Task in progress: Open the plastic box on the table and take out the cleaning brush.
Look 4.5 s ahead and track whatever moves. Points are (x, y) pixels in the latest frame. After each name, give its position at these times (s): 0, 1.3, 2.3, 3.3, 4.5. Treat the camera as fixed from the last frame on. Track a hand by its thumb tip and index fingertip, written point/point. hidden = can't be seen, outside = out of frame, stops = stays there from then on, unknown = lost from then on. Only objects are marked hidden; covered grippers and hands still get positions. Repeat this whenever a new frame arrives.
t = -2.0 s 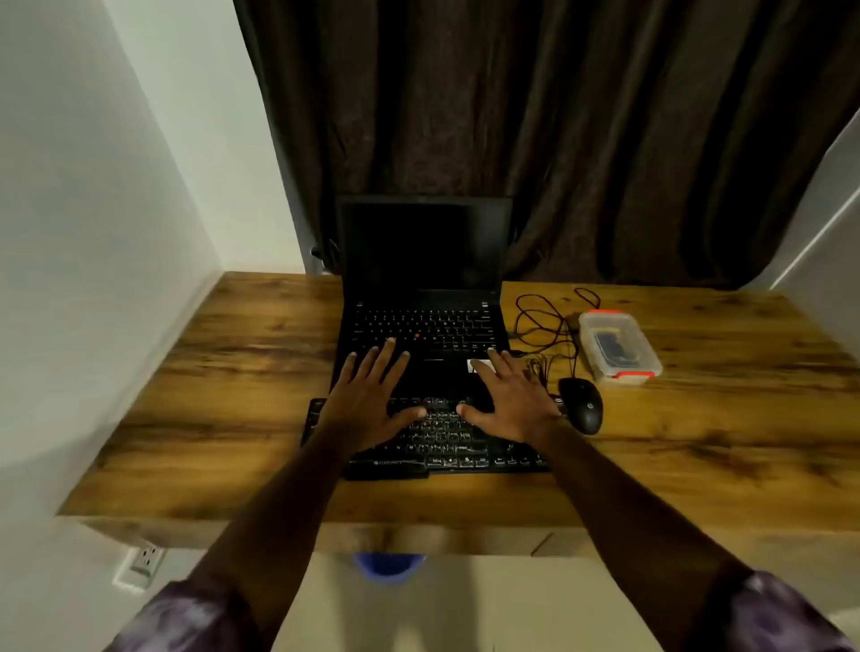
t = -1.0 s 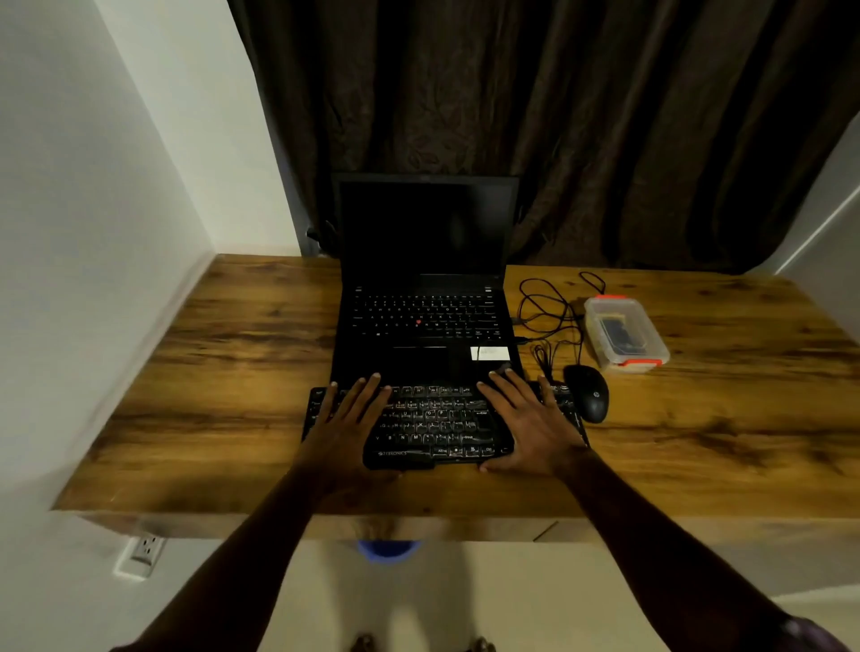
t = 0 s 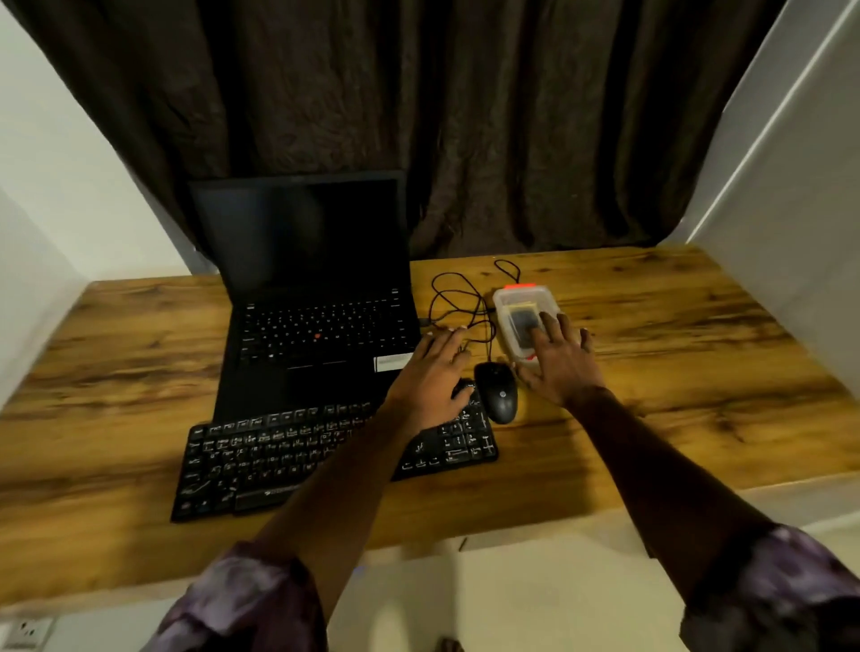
clear plastic box with lid and red clips: (528, 321) (549, 375) (543, 377) (550, 383) (544, 385)
black cleaning brush: (525, 325) (525, 325) (525, 325) (525, 325) (537, 385)
left hand: (474, 385)/(468, 350) (529, 334)/(530, 333) (514, 327)/(523, 333) (525, 337)/(521, 347) (508, 365)/(523, 345)
right hand: (517, 365)/(532, 324) (585, 430)/(565, 403) (527, 424)/(559, 366) (639, 357)/(610, 360) (531, 382)/(548, 371)

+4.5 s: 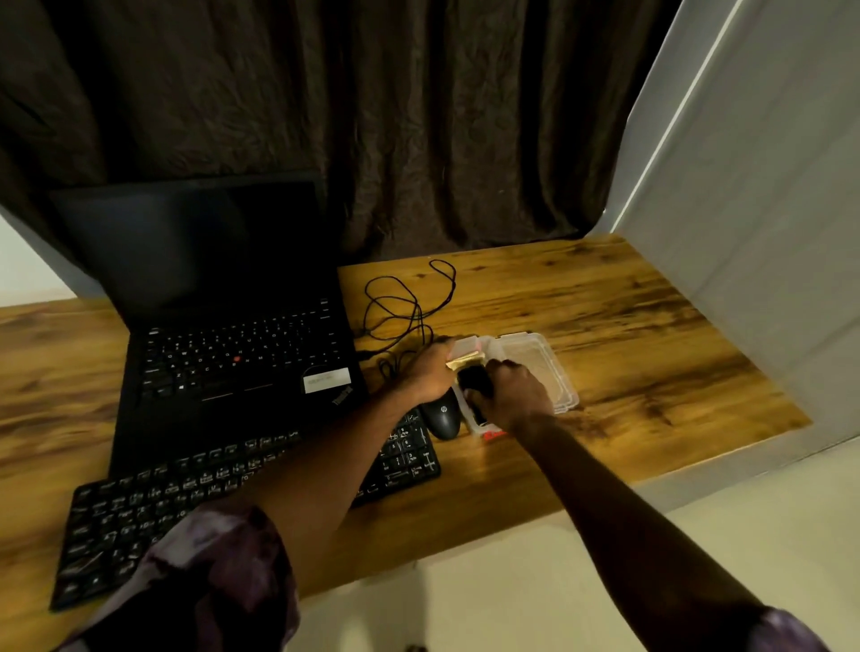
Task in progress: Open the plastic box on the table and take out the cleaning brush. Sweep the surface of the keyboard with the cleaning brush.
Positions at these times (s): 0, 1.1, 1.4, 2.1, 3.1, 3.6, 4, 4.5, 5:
black cleaning brush: (477, 390) (423, 364) (364, 364) (276, 407) (198, 421) (96, 467) (20, 497) (9, 498) (14, 493)
left hand: (446, 373)/(461, 350) (411, 345)/(414, 331) (354, 355)/(361, 335) (268, 392)/(263, 352) (207, 422)/(196, 385) (61, 589)/(49, 490) (77, 626)/(65, 483) (76, 616)/(72, 480) (76, 614)/(75, 481)
right hand: (470, 389)/(487, 375) (431, 361)/(425, 351) (355, 387)/(370, 338) (286, 402)/(277, 389) (228, 418)/(244, 400) (148, 449)/(164, 424) (83, 477)/(100, 444) (75, 480)/(88, 447) (70, 479)/(86, 446)

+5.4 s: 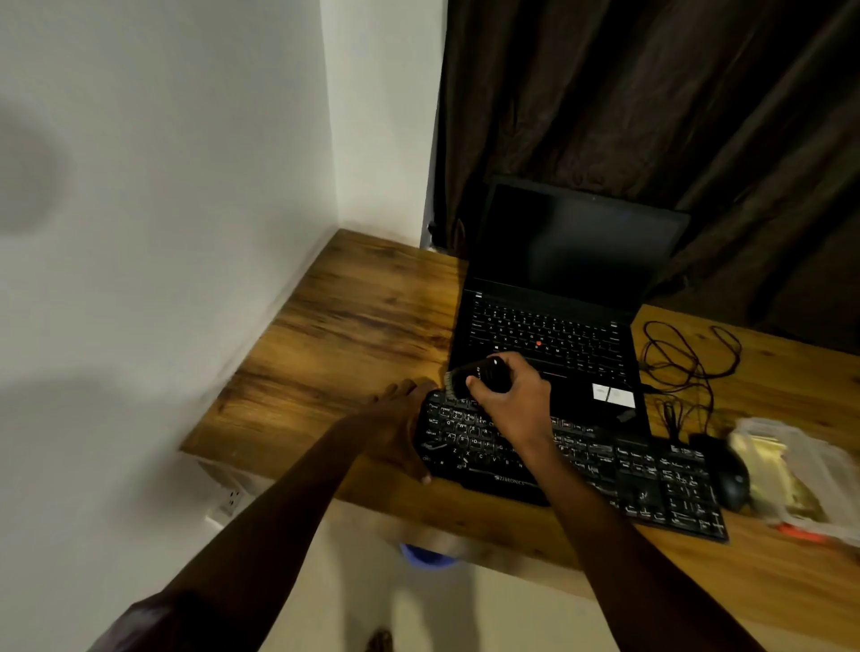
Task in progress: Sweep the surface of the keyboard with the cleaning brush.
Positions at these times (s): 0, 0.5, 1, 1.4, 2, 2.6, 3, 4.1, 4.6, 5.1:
black cleaning brush: (480, 378) (500, 388) (510, 391) (497, 385) (496, 387) (511, 387) (525, 391) (554, 400) (600, 405) (620, 411)
right hand: (473, 382)/(486, 363) (482, 391)/(498, 376) (493, 393)/(510, 377) (479, 391)/(497, 374) (480, 389)/(497, 377) (499, 387)/(515, 374) (514, 392)/(529, 380) (536, 405)/(550, 384) (586, 405)/(608, 385) (607, 412)/(627, 397)

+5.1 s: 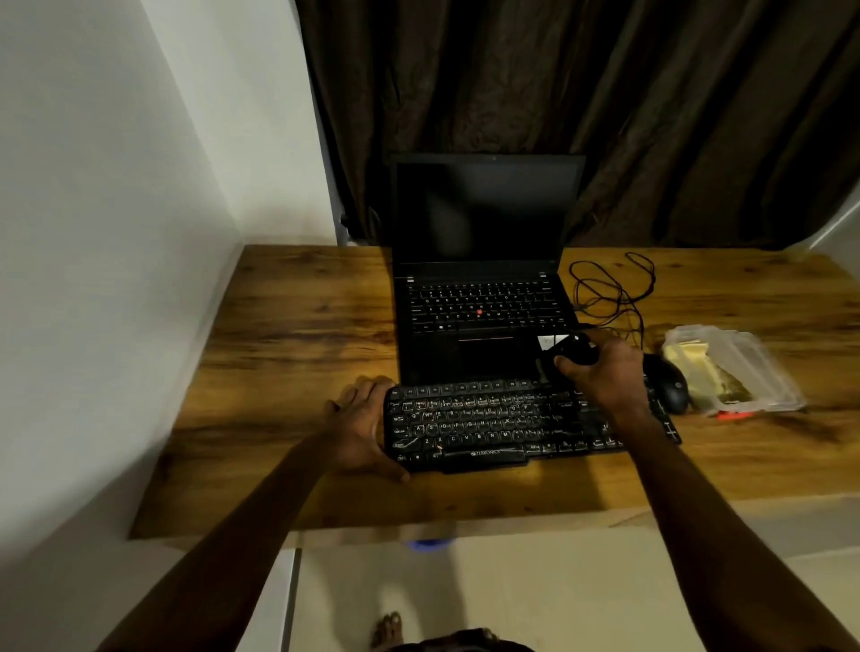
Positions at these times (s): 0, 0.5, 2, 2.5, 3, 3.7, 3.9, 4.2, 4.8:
black cleaning brush: (567, 356) (571, 361) (471, 369) (549, 365) (576, 365) (593, 370) (574, 374) (572, 375) (565, 375)
right hand: (556, 361)/(569, 341) (559, 363)/(579, 334) (462, 370)/(470, 354) (526, 363)/(554, 342) (563, 366)/(583, 342) (581, 374)/(594, 357) (559, 377)/(578, 355) (558, 382)/(570, 362) (552, 380)/(560, 361)

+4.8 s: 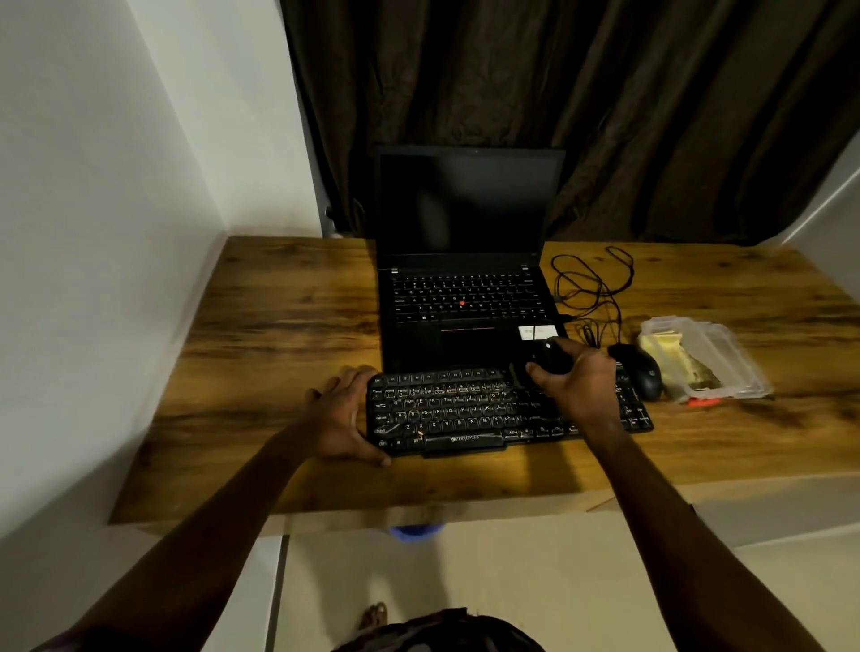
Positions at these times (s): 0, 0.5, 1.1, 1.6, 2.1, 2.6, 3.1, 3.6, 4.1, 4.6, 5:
black cleaning brush: (542, 362) (550, 364) (527, 363) (511, 364) (504, 365) (516, 365) (493, 364) (466, 361) (462, 363) (485, 364) (494, 363)
right hand: (529, 366)/(536, 348) (535, 368)/(545, 351) (509, 372)/(517, 354) (493, 373)/(500, 356) (486, 374)/(492, 359) (497, 369)/(510, 355) (476, 370)/(485, 354) (450, 368)/(457, 354) (444, 371)/(450, 354) (468, 370)/(476, 358) (476, 371)/(485, 361)

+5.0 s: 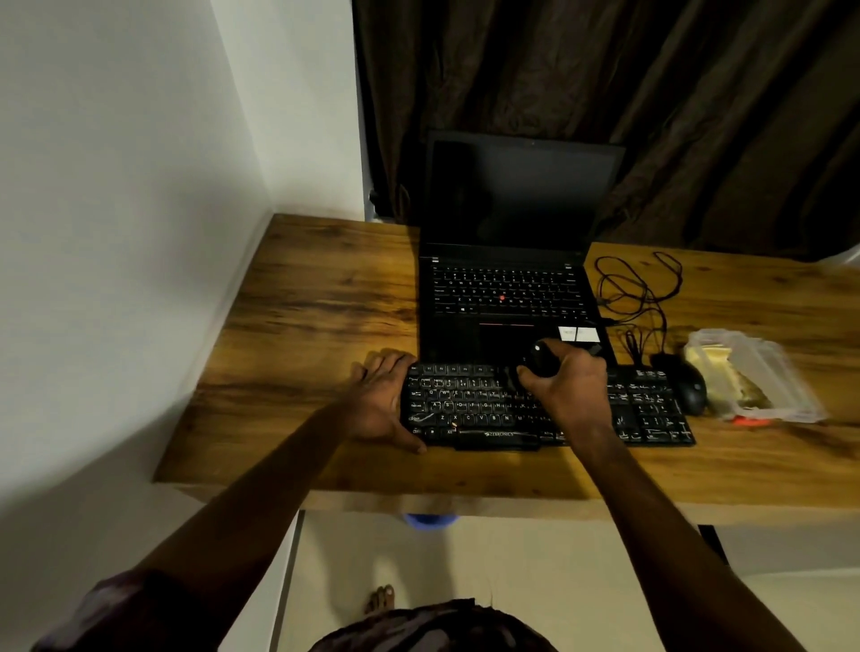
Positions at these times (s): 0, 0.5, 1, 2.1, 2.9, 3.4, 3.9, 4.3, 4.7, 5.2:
black cleaning brush: (536, 362) (502, 359) (478, 358) (445, 358) (447, 355) (425, 357) (441, 349) (477, 352) (517, 353) (582, 355)
right hand: (518, 369)/(527, 359) (486, 363)/(494, 354) (459, 366)/(467, 354) (446, 373)/(429, 346) (450, 368)/(433, 340) (429, 372)/(412, 340) (429, 362)/(427, 330) (461, 360)/(473, 330) (505, 355)/(528, 326) (569, 361)/(592, 338)

